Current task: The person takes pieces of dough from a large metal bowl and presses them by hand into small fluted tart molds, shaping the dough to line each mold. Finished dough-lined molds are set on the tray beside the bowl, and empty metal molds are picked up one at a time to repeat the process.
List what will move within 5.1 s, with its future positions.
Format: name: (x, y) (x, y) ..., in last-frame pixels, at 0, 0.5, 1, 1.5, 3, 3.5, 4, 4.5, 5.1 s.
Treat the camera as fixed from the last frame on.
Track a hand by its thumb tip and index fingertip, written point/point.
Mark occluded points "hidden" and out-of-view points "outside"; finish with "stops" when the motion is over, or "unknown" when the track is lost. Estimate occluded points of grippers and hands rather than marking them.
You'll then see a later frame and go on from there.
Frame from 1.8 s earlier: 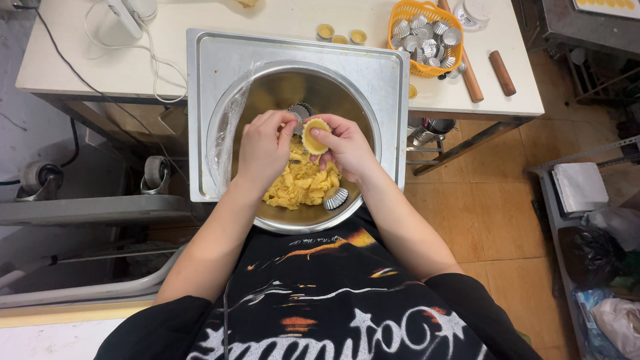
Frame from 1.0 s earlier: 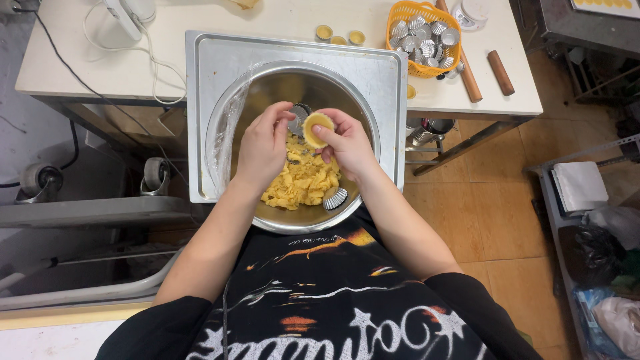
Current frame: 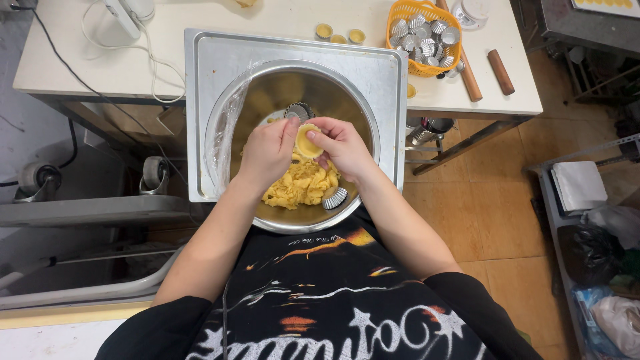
dough-lined fluted tart mold: (309, 141) (310, 138) (302, 150) (298, 149) (301, 150) (299, 146) (302, 147) (301, 148) (363, 116)
left hand: (296, 121)/(292, 137) (286, 117)/(289, 120) (298, 120)/(314, 120) (292, 121)/(296, 107) (290, 114)/(305, 106) (280, 109)/(306, 106) (284, 111)/(308, 109) (281, 112)/(306, 110) (274, 110)/(301, 109)
right hand: (310, 133)/(303, 128) (313, 129)/(310, 124) (301, 142)/(298, 130) (296, 139)/(293, 130) (307, 130)/(294, 129) (308, 132)/(296, 120) (299, 140)/(291, 124) (300, 147)/(292, 126) (350, 138)/(363, 98)

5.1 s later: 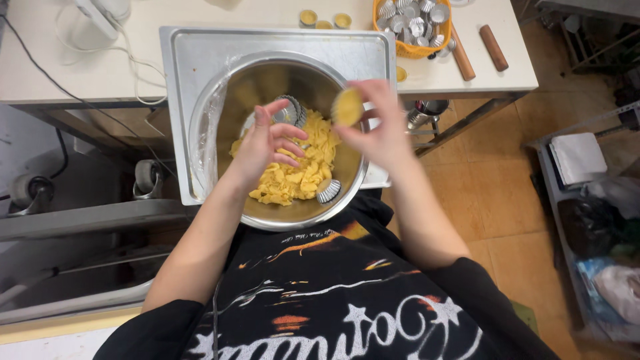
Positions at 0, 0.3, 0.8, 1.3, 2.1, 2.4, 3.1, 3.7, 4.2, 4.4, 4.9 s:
dough-lined fluted tart mold: (348, 107) (371, 183) (356, 205) (357, 199) (341, 154) (313, 152) (304, 148) (393, 143) (382, 175) stops
left hand: (257, 107)/(286, 103) (251, 102)/(285, 102) (254, 106)/(290, 115) (256, 105)/(290, 118) (297, 130)/(301, 138) (302, 133)/(301, 145) (289, 126)/(293, 141) (290, 131)/(297, 119) (287, 129)/(287, 112) (269, 112)/(276, 108) (272, 111)/(283, 112)
right hand: (338, 130)/(348, 88) (372, 146)/(372, 138) (347, 165)/(352, 154) (354, 214)/(362, 189) (340, 177)/(344, 131) (318, 175)/(314, 126) (312, 170)/(308, 124) (387, 162)/(399, 125) (377, 192)/(387, 160) (375, 166)/(386, 140) (306, 201)/(302, 168)

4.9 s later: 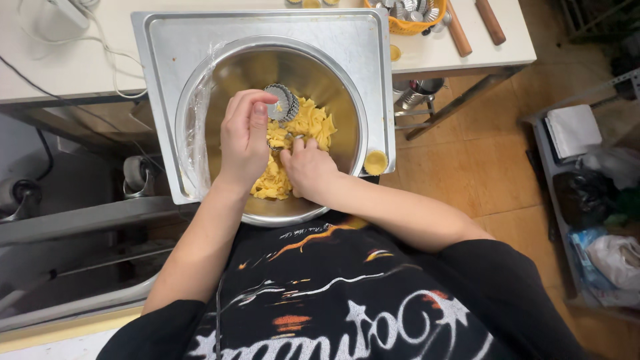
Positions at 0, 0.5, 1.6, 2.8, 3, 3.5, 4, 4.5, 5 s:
piece of yellow dough: hidden (287, 120) (284, 114) (305, 111) (297, 100) (273, 141) (286, 127) (305, 124) (295, 94)
left hand: (260, 102)/(272, 102) (253, 99)/(266, 96) (309, 132)/(294, 95) (265, 123)/(259, 73) (312, 131)/(305, 98) (270, 116)/(272, 124) (232, 111)/(233, 68) (253, 101)/(276, 93) (300, 110)/(292, 80)
right hand: (301, 191)/(295, 158) (278, 132)/(280, 118) (317, 72)/(260, 96) (309, 63)/(299, 96) (321, 62)/(282, 86) (310, 92)/(267, 84) (277, 103)/(273, 119) (321, 57)/(307, 104) (325, 40)/(307, 79)

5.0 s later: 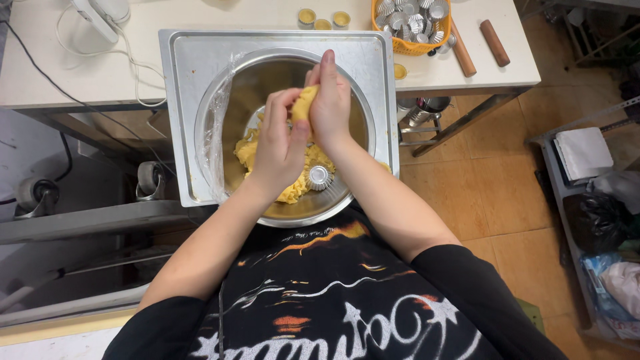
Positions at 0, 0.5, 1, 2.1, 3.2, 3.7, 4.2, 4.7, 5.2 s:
piece of yellow dough: (304, 104) (285, 113) (289, 108) (321, 98) (330, 102) (309, 117) (314, 114) (304, 115) (306, 113)
fluted metal tart mold: hidden hidden hidden (289, 110) (290, 91) (293, 101) (307, 115) (303, 118) hidden
left hand: (308, 118)/(301, 91) (260, 81)/(281, 105) (272, 80)/(278, 106) (298, 110)/(292, 89) (276, 93)/(270, 91) (284, 102)/(283, 96) (301, 107)/(309, 102) (301, 110)/(299, 98) (303, 116)/(301, 100)
right hand: (334, 55)/(316, 91) (309, 94)/(286, 93) (301, 70)/(302, 94) (333, 92)/(325, 85) (342, 91)/(334, 83) (322, 110)/(316, 99) (312, 108)/(315, 92) (307, 112)/(304, 115) (307, 113)/(302, 109)

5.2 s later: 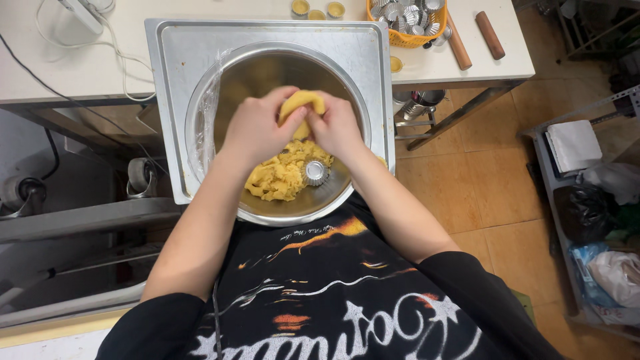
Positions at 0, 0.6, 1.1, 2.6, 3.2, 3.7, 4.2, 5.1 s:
piece of yellow dough: (302, 108) (301, 110) (298, 116) (297, 106) (280, 95) (301, 99) (296, 106) (298, 113)
fluted metal tart mold: hidden hidden hidden hidden (293, 103) (304, 93) (297, 106) (298, 111)
left hand: (299, 111)/(297, 95) (295, 107)/(290, 103) (293, 113)/(293, 101) (295, 106)/(296, 81) (271, 83)/(266, 72) (299, 104)/(287, 90) (298, 110)/(286, 92) (301, 109)/(291, 103)
right hand: (302, 108)/(297, 104) (300, 108)/(296, 112) (300, 115)/(295, 106) (301, 106)/(293, 95) (298, 117)/(300, 93) (312, 98)/(307, 91) (304, 105)/(299, 109) (301, 111)/(301, 98)

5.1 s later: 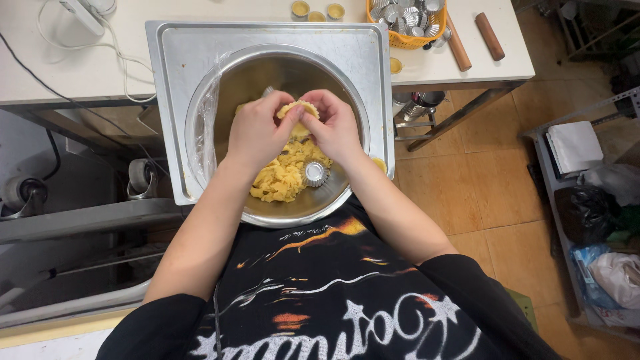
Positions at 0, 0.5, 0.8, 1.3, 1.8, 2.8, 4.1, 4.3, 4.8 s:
left hand: (301, 109)/(291, 103) (297, 111)/(293, 92) (290, 106)/(291, 92) (290, 114)/(287, 109) (293, 114)/(292, 102) (288, 110)/(288, 97) (289, 110)/(287, 102) (290, 116)/(286, 104) (290, 110)/(288, 101)
right hand: (301, 111)/(302, 99) (303, 107)/(299, 89) (301, 103)/(293, 99) (296, 112)/(288, 104) (300, 113)/(291, 103) (298, 109)/(287, 108) (299, 108)/(290, 104) (295, 113)/(287, 113) (299, 108)/(290, 101)

